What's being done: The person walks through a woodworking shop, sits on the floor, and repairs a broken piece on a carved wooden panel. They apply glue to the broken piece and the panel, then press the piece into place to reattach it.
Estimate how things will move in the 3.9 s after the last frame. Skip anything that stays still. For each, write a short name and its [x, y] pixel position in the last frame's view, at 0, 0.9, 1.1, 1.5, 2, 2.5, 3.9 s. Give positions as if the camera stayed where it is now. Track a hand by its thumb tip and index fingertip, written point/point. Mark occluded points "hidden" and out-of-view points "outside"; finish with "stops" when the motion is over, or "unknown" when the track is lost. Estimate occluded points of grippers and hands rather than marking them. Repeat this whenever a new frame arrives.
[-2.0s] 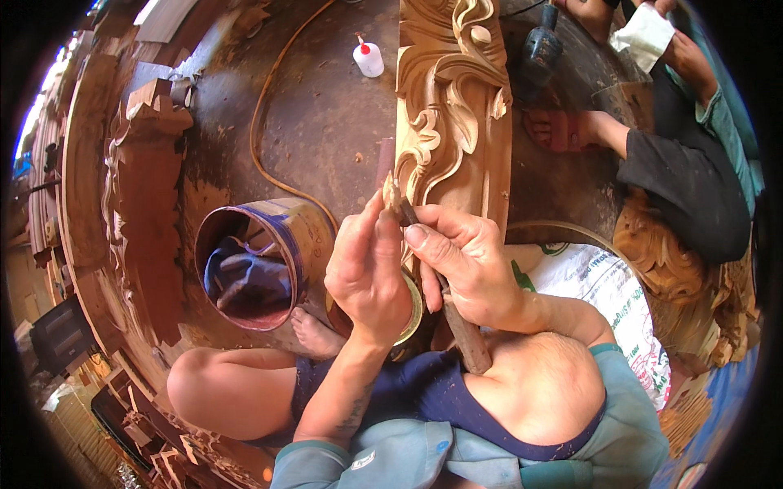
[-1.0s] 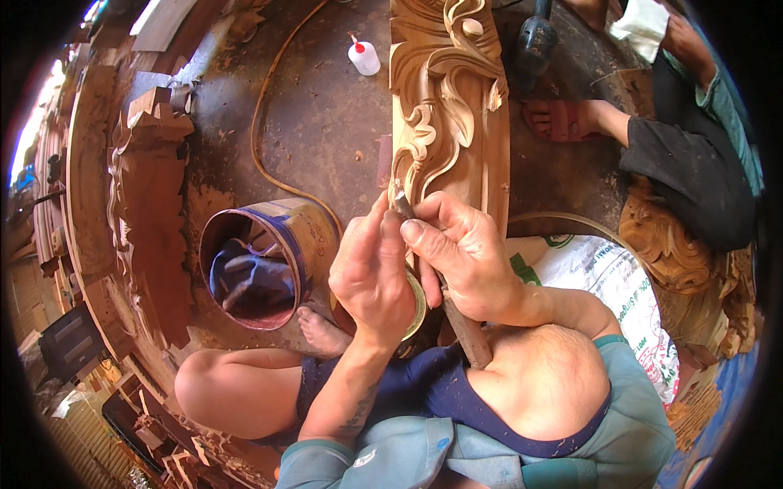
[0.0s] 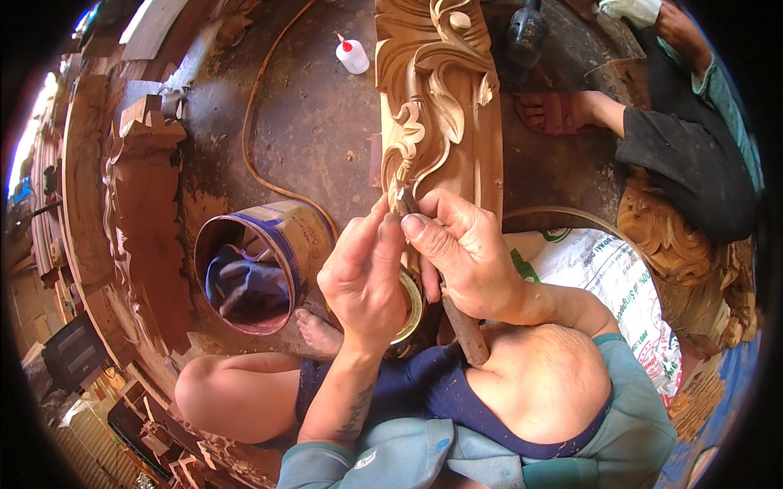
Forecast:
wood-handled carving chisel: [447, 295] [434, 296] [443, 295] [453, 285] [445, 291] [450, 293] [527, 244]
small carved wood fragment: [394, 197] [384, 194] [394, 199] [415, 209] [389, 199] [396, 201] [406, 216]
left hand: [389, 229]/[387, 198] [374, 216]/[372, 190] [389, 227]/[385, 195] [398, 234]/[398, 205] [382, 231]/[375, 198] [397, 238]/[390, 207] [393, 229]/[401, 208]
right hand: [410, 221]/[399, 230] [405, 229]/[385, 214] [412, 227]/[394, 214] [426, 208]/[414, 215] [406, 224]/[396, 196] [415, 217]/[406, 225] [519, 163]/[495, 195]

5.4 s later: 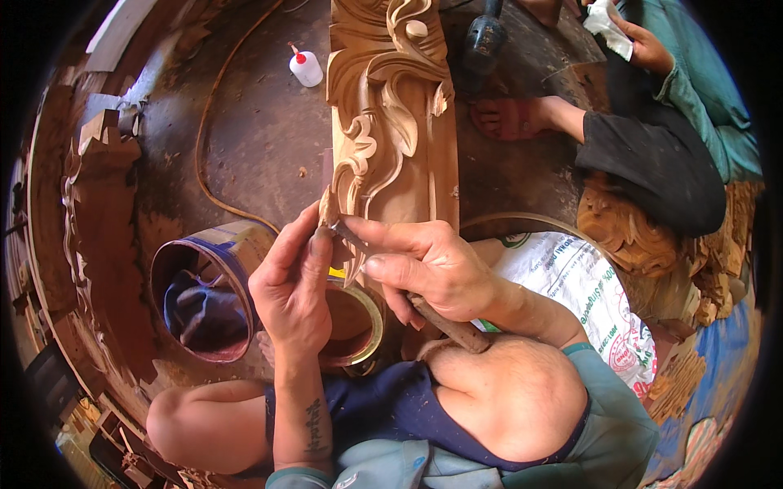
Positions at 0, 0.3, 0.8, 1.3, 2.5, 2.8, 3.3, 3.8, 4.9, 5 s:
wood-handled carving chisel: [415, 300] [413, 299] [413, 299] [415, 283] [404, 309] [402, 304] [416, 298] [403, 307] [405, 306] [410, 299]
small carved wood fragment: [328, 209] [328, 212] [328, 228] [352, 218] [337, 216] [333, 216] [364, 225] [342, 215] [349, 210] [355, 212]
left hand: [323, 237]/[316, 202] [324, 245]/[318, 206] [333, 247]/[321, 209] [351, 248]/[338, 210] [346, 250]/[324, 217] [342, 248]/[318, 215] [369, 255]/[350, 220] [345, 247]/[331, 210] [348, 244]/[339, 209] [351, 251]/[342, 215]
right hand: [373, 263]/[340, 226] [371, 265]/[341, 232] [368, 260]/[340, 237] [375, 241]/[348, 218] [374, 264]/[345, 226] [366, 263]/[341, 230] [388, 237]/[374, 251] [373, 262]/[347, 234] [382, 254]/[352, 244] [378, 249]/[361, 250]

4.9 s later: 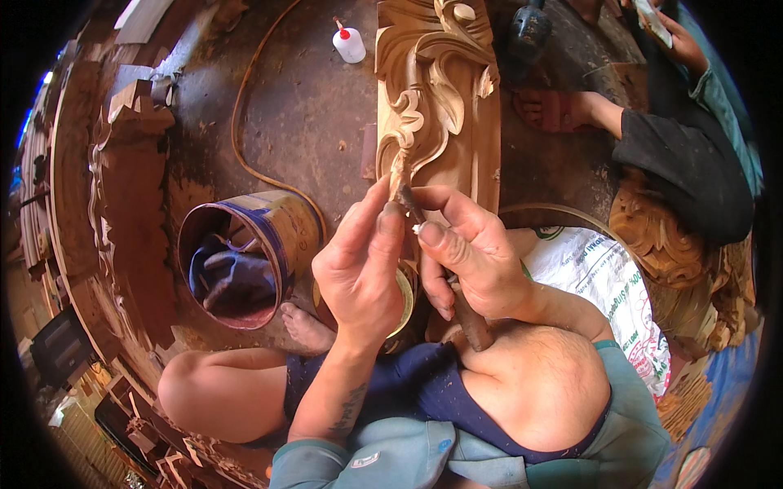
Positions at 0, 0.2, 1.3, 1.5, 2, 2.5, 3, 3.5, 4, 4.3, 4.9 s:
wood-handled carving chisel: [450, 280] [455, 273] [540, 216] hidden hidden hidden hidden hidden hidden hidden hidden
small carved wood fragment: [399, 178] [404, 182] [428, 224] [421, 231] [412, 207] hidden hidden hidden hidden hidden hidden
small white tissue scrap: hidden hidden hidden hidden hidden hidden [625, 91] [615, 89] [603, 70] [612, 91] [560, 154]
left hand: [396, 213]/[388, 177] [397, 221]/[390, 183] [402, 218]/[423, 216] [396, 220]/[412, 219] [386, 198]/[412, 188] [561, 88]/[552, 92] [624, 71]/[618, 95] [612, 76]/[608, 86] [608, 65]/[605, 78] [627, 78]/[619, 95] [566, 135]/[550, 167]
right hand: [433, 223]/[400, 212] [428, 219]/[409, 220] [532, 191]/[519, 203] [524, 184]/[524, 189] [497, 162]/[502, 162] [609, 130]/[589, 131] [632, 94]/[619, 96] [639, 84]/[606, 71] [623, 69]/[593, 52] [624, 71]/[600, 56] [606, 111]/[586, 103]

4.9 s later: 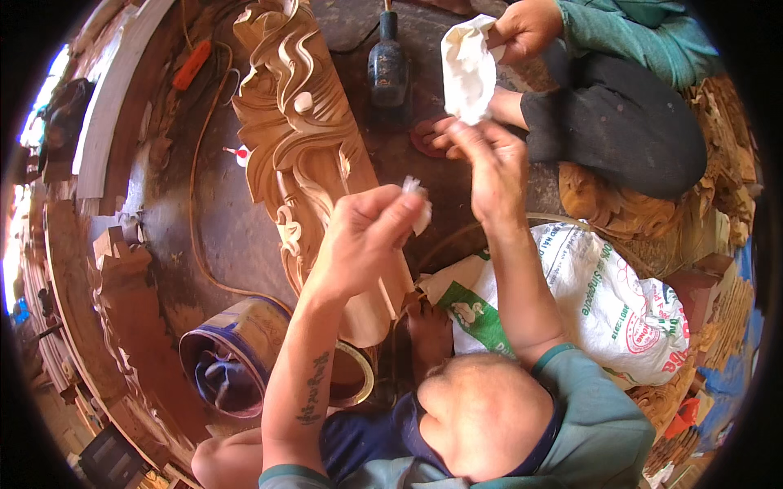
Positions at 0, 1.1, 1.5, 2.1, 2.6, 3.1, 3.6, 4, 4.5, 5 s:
small white tissue scrap: [417, 204] [393, 234] [445, 263] [451, 254] [431, 247] [422, 252] [415, 249] [364, 227] [353, 185] [348, 173]
left hand: [412, 184]/[416, 219] [405, 246]/[389, 227] [444, 268]/[444, 269] [445, 269]/[449, 267] [427, 262]/[433, 257] [412, 259]/[427, 257] [400, 249]/[417, 250] [359, 230]/[375, 228] [343, 192]/[345, 188] [335, 165]/[331, 161]
right hand: [465, 121]/[447, 123] [406, 232]/[407, 220] [448, 253]/[446, 234] [449, 271]/[441, 249] [441, 258]/[439, 237] [439, 268]/[427, 252] [417, 266]/[406, 245] [415, 290]/[410, 268] [359, 193]/[359, 196] [350, 169]/[363, 175]

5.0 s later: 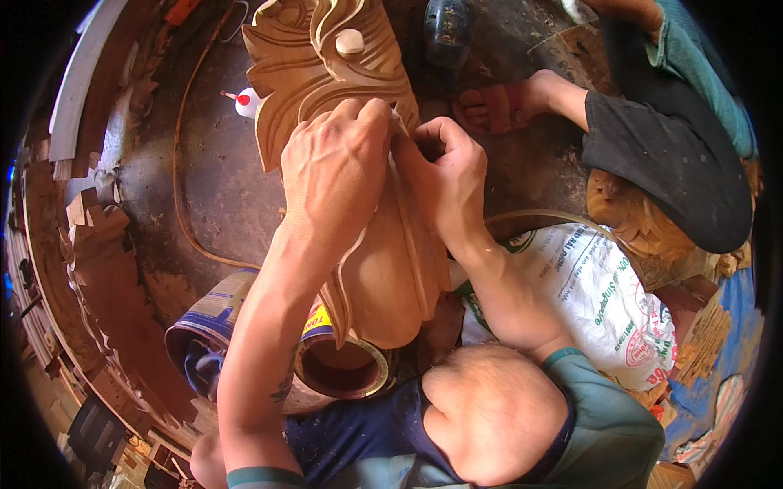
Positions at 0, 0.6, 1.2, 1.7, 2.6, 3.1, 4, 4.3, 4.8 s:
small carved wood fragment: hidden [360, 126] [368, 139] [391, 142] [384, 143] [387, 152] [390, 151] [390, 145] [383, 143]
small white tissue scrap: [400, 142] [391, 123] [387, 128] [390, 125] [387, 129] stops
left hand: [383, 128]/[376, 122] [358, 132]/[354, 110] [365, 158]/[358, 136] [391, 154]/[385, 136] [384, 165]/[375, 138] [389, 183]/[381, 144] [387, 182]/[384, 138] [389, 169]/[384, 140] [382, 161]/[372, 143]
right hand: [398, 135]/[411, 145] [395, 135]/[408, 122] [395, 146]/[394, 124] [415, 155]/[396, 125] [420, 160]/[403, 122] [403, 139]/[395, 126] [409, 164]/[400, 127] [402, 177]/[402, 129] [397, 173]/[397, 136]

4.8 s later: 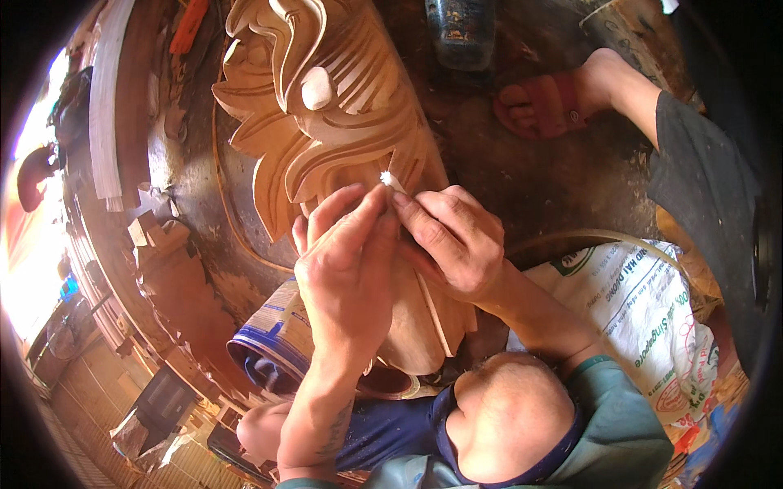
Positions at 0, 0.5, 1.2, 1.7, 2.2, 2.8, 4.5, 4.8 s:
small carved wood fragment: [389, 196] [392, 197] [394, 190] [399, 192] [398, 193] [398, 189] [406, 194] [406, 194]
left hand: [388, 219]/[379, 194] [392, 214]/[386, 192] [397, 212]/[392, 189] [394, 211]/[390, 189] [397, 208]/[391, 184] [394, 211]/[391, 188] [410, 230]/[397, 193] [413, 228]/[401, 201]
right hand: [410, 226]/[400, 193] [399, 233]/[401, 190] [402, 170]/[414, 167] [429, 195]/[438, 185] [463, 162]/[471, 156] [405, 163]/[394, 142] [433, 213]/[412, 174] [408, 205]/[379, 159]

